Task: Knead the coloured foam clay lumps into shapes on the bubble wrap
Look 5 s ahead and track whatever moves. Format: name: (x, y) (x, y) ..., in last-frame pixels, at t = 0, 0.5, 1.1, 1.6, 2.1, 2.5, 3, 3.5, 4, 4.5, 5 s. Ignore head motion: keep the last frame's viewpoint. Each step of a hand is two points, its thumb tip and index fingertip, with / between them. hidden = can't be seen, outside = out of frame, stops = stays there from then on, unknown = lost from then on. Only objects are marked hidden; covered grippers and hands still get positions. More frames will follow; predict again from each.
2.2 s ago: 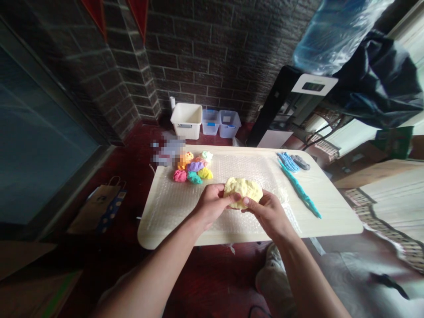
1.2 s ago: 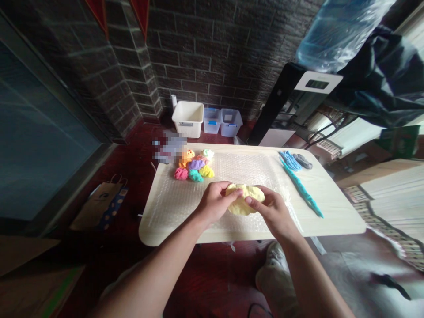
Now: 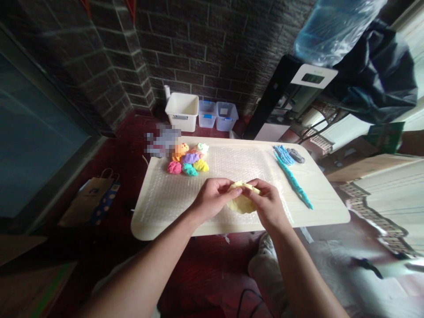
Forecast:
pale yellow foam clay: (242, 197) (239, 192) (239, 193) (239, 186) (240, 192) (240, 195) (240, 188) (240, 186) (241, 184) (243, 183) (245, 180)
left hand: (245, 192)/(238, 197) (240, 182)/(235, 188) (239, 179)/(233, 188) (238, 176)/(235, 183) (242, 184)/(239, 189) (242, 184)/(238, 189) (237, 178)/(233, 183) (235, 176)/(235, 179) (239, 179)/(238, 178) (241, 182)/(240, 179) (242, 183)/(238, 179)
right hand: (240, 190)/(245, 191) (243, 186)/(242, 188) (246, 184)/(239, 187) (248, 181)/(241, 184) (241, 188)/(242, 191) (238, 187)/(241, 193) (249, 182)/(240, 185) (247, 183)/(239, 188) (251, 181)/(241, 186) (248, 184)/(241, 183) (249, 185)/(243, 184)

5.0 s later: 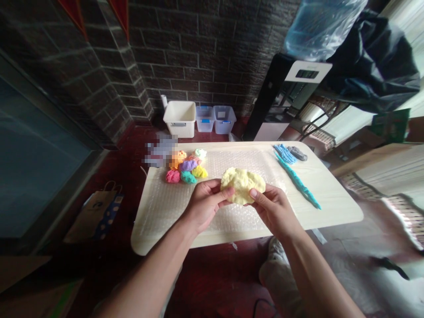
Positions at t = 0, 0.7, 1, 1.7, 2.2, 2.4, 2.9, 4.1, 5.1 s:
pale yellow foam clay: (242, 185) (242, 187) (241, 189) (246, 191) (244, 191) (244, 191) (242, 201) (241, 196) (236, 185)
left hand: (239, 189)/(236, 185) (244, 196)/(240, 190) (245, 199)/(238, 193) (246, 199)/(244, 194) (241, 191)/(240, 192) (241, 191)/(240, 193) (242, 197)/(235, 200) (242, 196)/(237, 195) (210, 172)/(226, 178)
right hand: (247, 191)/(241, 190) (243, 200)/(242, 199) (238, 205)/(239, 198) (240, 204)/(239, 197) (247, 195)/(241, 199) (248, 193)/(242, 200) (239, 195)/(240, 199) (237, 197)/(237, 194) (238, 198)/(234, 183)

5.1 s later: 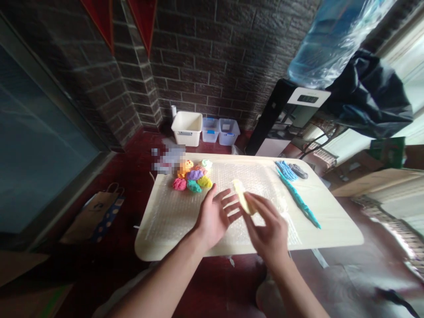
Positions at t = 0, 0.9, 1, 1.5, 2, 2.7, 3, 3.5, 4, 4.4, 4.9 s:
pale yellow foam clay: (242, 197) (242, 223) (232, 225) (232, 239) (250, 216) (250, 223) (250, 224) (248, 223) (253, 199) (232, 215) (240, 207)
left hand: (217, 183)/(232, 190) (224, 193)/(250, 203) (223, 196)/(246, 202) (228, 193)/(254, 209) (246, 204)/(247, 210) (250, 211)/(255, 211) (246, 209)/(252, 214) (242, 205)/(244, 212) (217, 184)/(231, 193) (220, 184)/(246, 196) (249, 207)/(246, 202)
right hand: (243, 210)/(240, 195) (236, 219)/(230, 194) (227, 225)/(222, 196) (230, 217)/(225, 209) (250, 203)/(251, 202) (249, 212)/(250, 213) (248, 213)/(248, 213) (247, 212)/(245, 200) (251, 208)/(250, 201) (247, 207)/(249, 187) (250, 200)/(249, 195)

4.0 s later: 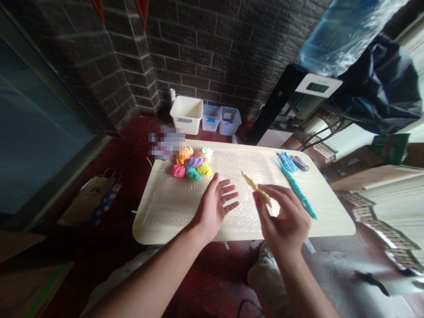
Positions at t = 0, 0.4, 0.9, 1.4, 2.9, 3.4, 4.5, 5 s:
pale yellow foam clay: (256, 188) (232, 204) (241, 196) (243, 188) (262, 208) (269, 205) (298, 202) (320, 189)
left hand: (218, 172)/(232, 182) (221, 172)/(248, 185) (251, 196)/(247, 191) (245, 189)/(243, 192) (267, 206)/(264, 203) (250, 189)/(249, 191) (259, 196)/(253, 197) (260, 202)/(255, 205)
right hand: (253, 197)/(253, 190) (250, 196)/(252, 176) (252, 190)/(250, 185) (248, 194)/(242, 195) (267, 216)/(259, 215) (274, 213)/(269, 211) (309, 209)/(305, 213) (332, 188)/(325, 187)

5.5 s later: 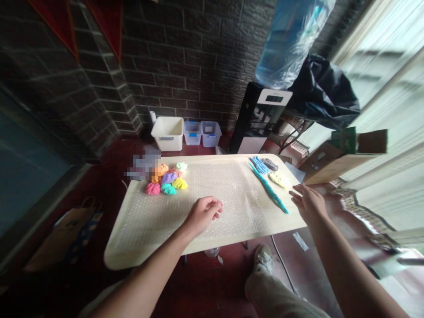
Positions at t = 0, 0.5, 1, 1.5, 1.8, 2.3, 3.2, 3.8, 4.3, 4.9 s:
pink-red foam clay lump: (153, 188) (153, 188) (153, 188) (149, 194) (167, 202) (205, 212) (215, 204) (227, 212) (248, 212) (246, 214)
left hand: (224, 204)/(223, 210) (193, 197)/(194, 204) (151, 194)/(146, 183) (152, 195)/(149, 184) (177, 207)/(175, 197) (215, 192)/(207, 207) (209, 188)/(218, 197) (218, 194)/(226, 203) (218, 198)/(224, 210) (221, 201)/(226, 212)
right hand: (293, 185)/(296, 183) (205, 188)/(205, 192) (198, 187)/(198, 190) (209, 188)/(209, 191) (215, 193)/(215, 196) (226, 204)/(224, 209) (214, 216)/(216, 195) (227, 212)/(220, 210) (242, 196)/(245, 207) (240, 199)/(249, 213)

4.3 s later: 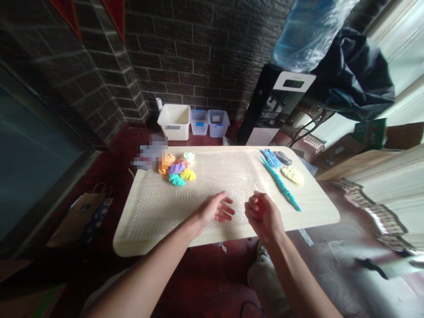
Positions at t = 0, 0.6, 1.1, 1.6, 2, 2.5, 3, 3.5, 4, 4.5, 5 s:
pink-red foam clay lump: (260, 208) (256, 210) (237, 212) (237, 207) (249, 206) (250, 207) (235, 193) (233, 200) (217, 204) (213, 204) (224, 204)
left hand: (226, 191)/(232, 204) (229, 195)/(235, 207) (233, 196)/(236, 211) (238, 203)/(238, 203) (222, 188)/(225, 194) (229, 196)/(234, 203) (234, 192)/(236, 193) (237, 194)/(236, 196) (219, 183)/(220, 192) (219, 176)/(211, 198) (219, 185)/(228, 203)
right hand: (254, 191)/(257, 202) (251, 194)/(260, 210) (226, 208)/(231, 220) (227, 213)/(232, 189) (231, 201)/(242, 212) (232, 195)/(244, 216) (235, 192)/(232, 190) (234, 195)/(231, 194) (221, 214)/(215, 202) (229, 203)/(224, 198) (216, 219)/(209, 201)

